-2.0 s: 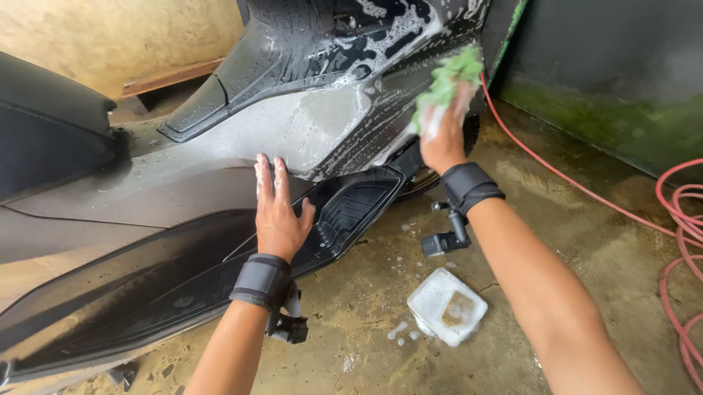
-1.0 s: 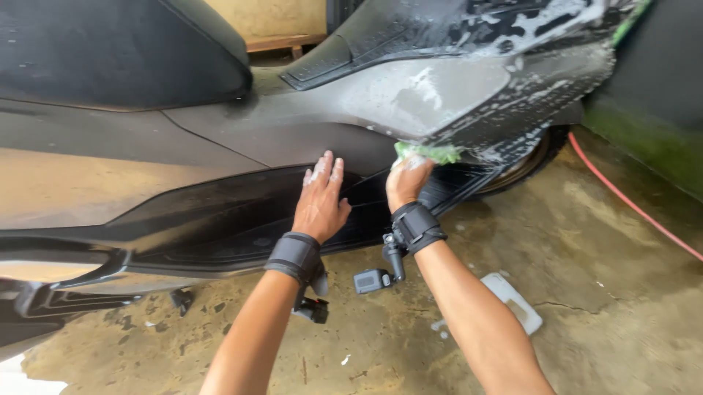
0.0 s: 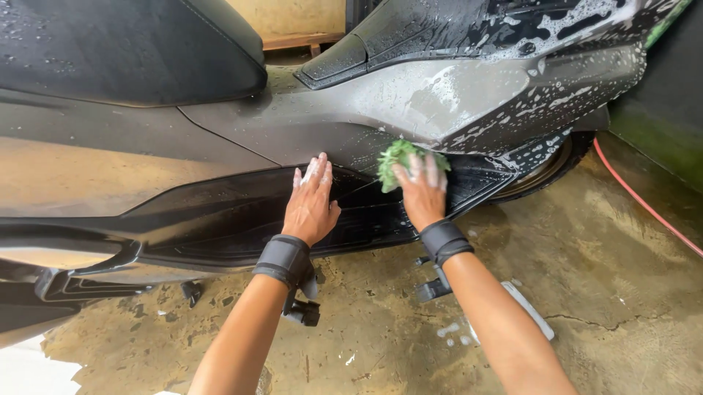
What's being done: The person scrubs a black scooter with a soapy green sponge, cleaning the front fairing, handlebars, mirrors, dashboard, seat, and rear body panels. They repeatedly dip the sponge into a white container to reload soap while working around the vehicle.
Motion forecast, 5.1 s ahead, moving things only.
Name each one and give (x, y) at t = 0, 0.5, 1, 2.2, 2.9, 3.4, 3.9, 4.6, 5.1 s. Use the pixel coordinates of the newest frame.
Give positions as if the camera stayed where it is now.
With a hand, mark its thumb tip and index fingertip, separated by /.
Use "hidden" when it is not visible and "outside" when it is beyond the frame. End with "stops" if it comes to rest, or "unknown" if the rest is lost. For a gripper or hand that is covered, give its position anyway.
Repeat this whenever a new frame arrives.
soapy green sponge: (406, 163) (382, 171) (440, 235) (514, 317) outside hidden hidden outside outside
left hand: (332, 204)/(327, 162) (340, 208)/(333, 163) (445, 239)/(449, 202) (520, 301)/(525, 275) (556, 112)/(551, 28) unknown
right hand: (404, 180)/(393, 166) (389, 179)/(379, 162) (449, 233)/(436, 220) (524, 317)/(511, 307) outside unknown

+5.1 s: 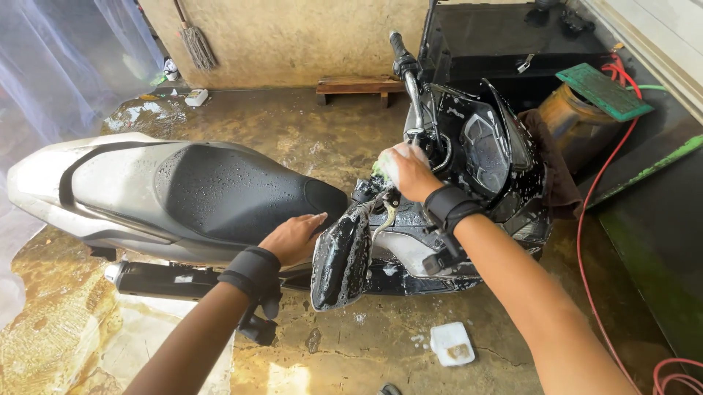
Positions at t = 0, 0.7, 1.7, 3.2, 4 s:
soapy green sponge: (390, 166) (399, 189) (397, 238) (467, 173) (437, 148)
left hand: (321, 234)/(324, 212) (325, 256)/(330, 234) (373, 268)/(355, 254) (393, 202)/(414, 176) (364, 155)/(377, 127)
right hand: (391, 169)/(382, 157) (389, 210)/(394, 188) (409, 262)/(405, 243) (468, 183)/(468, 157) (425, 159)/(420, 150)

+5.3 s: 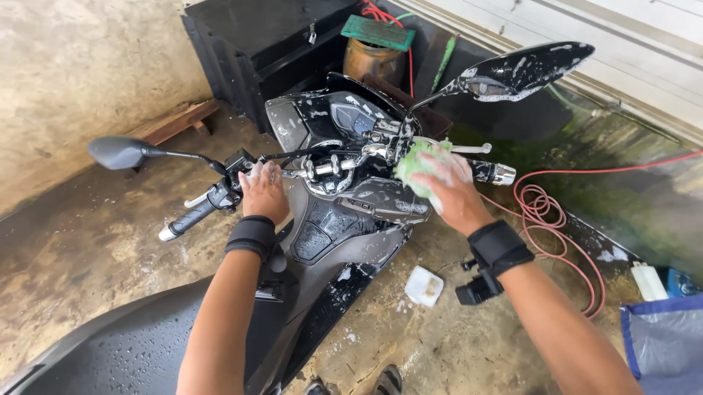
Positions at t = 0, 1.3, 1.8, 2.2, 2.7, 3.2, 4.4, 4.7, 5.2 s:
soapy green sponge: (423, 165) (387, 175) (379, 183) (389, 200) (370, 187) (340, 161) (342, 153) (342, 147) (331, 159)
left hand: (285, 197)/(276, 165) (317, 216)/(328, 194) (321, 213)/(330, 195) (322, 217)/(329, 196) (318, 214)/(328, 194) (316, 212)/(323, 193) (296, 194)/(300, 169) stops
right hand: (434, 192)/(414, 177) (380, 185)/(384, 181) (366, 208)/(357, 186) (384, 225)/(376, 204) (361, 208)/(358, 191) (353, 179)/(338, 161) (337, 171)/(335, 147) (338, 165)/(331, 145) (329, 174)/(325, 152)

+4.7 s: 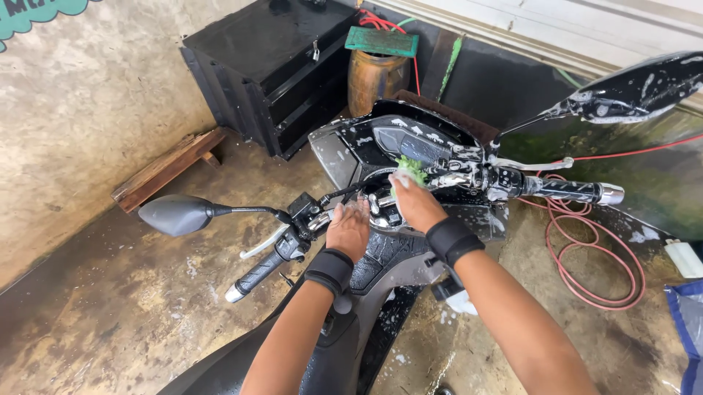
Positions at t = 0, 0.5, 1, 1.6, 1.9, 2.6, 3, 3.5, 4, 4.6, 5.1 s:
soapy green sponge: (408, 174) (406, 191) (387, 188) (392, 200) (397, 216) (410, 215) (420, 209) (427, 217) (443, 235) (410, 228) (304, 212)
left hand: (362, 227)/(363, 200) (362, 227)/(363, 200) (363, 228)/(364, 203) (361, 228)/(362, 202) (361, 227)/(361, 201) (362, 226)/(363, 201) (362, 228)/(364, 202) (362, 227)/(363, 202) (363, 229)/(364, 203) (364, 235)/(365, 210) (302, 245)/(284, 223)
right hand: (405, 194)/(395, 173) (406, 207)/(398, 183) (381, 201)/(377, 185) (394, 227)/(378, 203) (399, 247)/(382, 223) (416, 236)/(409, 212) (422, 221)/(423, 197) (427, 224)/(426, 200) (467, 247)/(447, 220) (420, 237)/(413, 220) (319, 216)/(307, 189)

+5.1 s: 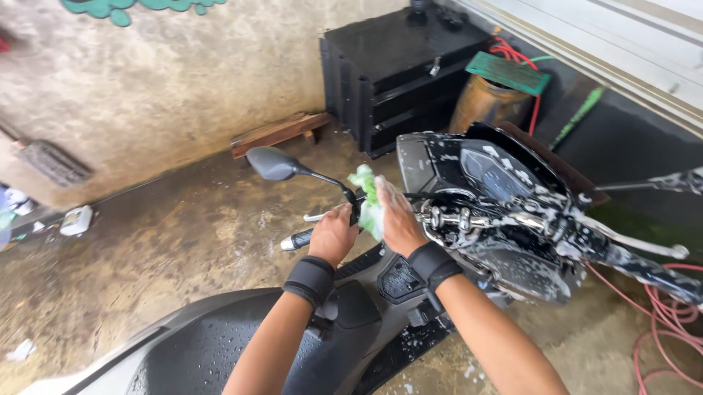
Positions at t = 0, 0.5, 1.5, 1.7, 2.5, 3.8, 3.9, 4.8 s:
soapy green sponge: (369, 200) (362, 202) (382, 203) (385, 202) (443, 199) (386, 246) (384, 244) (334, 211)
left hand: (356, 229)/(349, 204) (361, 229)/(348, 225) (361, 225)/(351, 208) (359, 227)/(349, 208) (360, 227)/(349, 213) (359, 231)/(350, 214) (359, 231)/(350, 214) (322, 243)/(322, 218)
right hand: (381, 209)/(379, 181) (359, 195)/(351, 189) (397, 206)/(384, 178) (391, 202)/(378, 182) (442, 192)/(441, 193) (390, 245)/(391, 229) (388, 240)/(392, 224) (334, 228)/(340, 203)

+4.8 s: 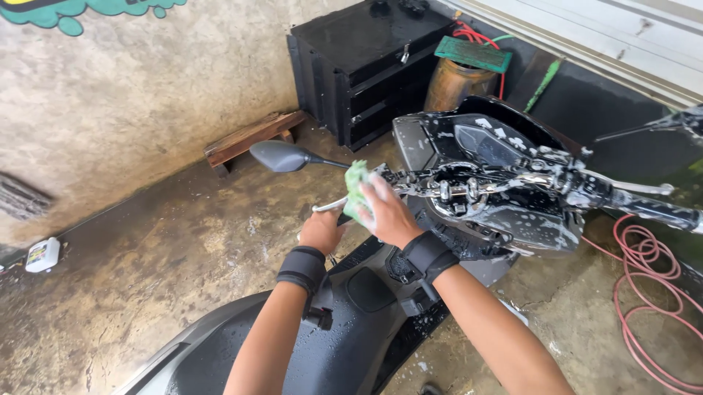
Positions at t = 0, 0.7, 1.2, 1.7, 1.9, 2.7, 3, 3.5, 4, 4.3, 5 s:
soapy green sponge: (359, 191) (342, 197) (358, 216) (381, 178) (375, 176) (433, 194) (440, 193) (392, 167) (275, 155) (267, 160) (257, 154)
left hand: (345, 228)/(340, 203) (336, 230)/(329, 221) (336, 230)/(327, 226) (339, 230)/(330, 223) (339, 229)/(330, 221) (342, 232)/(333, 219) (340, 233)/(328, 223) (328, 226)/(318, 218) (276, 182)/(256, 165) (269, 188)/(253, 167) (263, 187)/(241, 163)
right hand: (361, 208)/(364, 182) (336, 202)/(338, 198) (372, 233)/(355, 219) (392, 193)/(380, 172) (381, 192)/(370, 169) (442, 214)/(430, 188) (446, 209)/(438, 185) (394, 163)/(388, 148) (288, 158)/(270, 134) (265, 167)/(259, 140) (262, 162)/(253, 147)

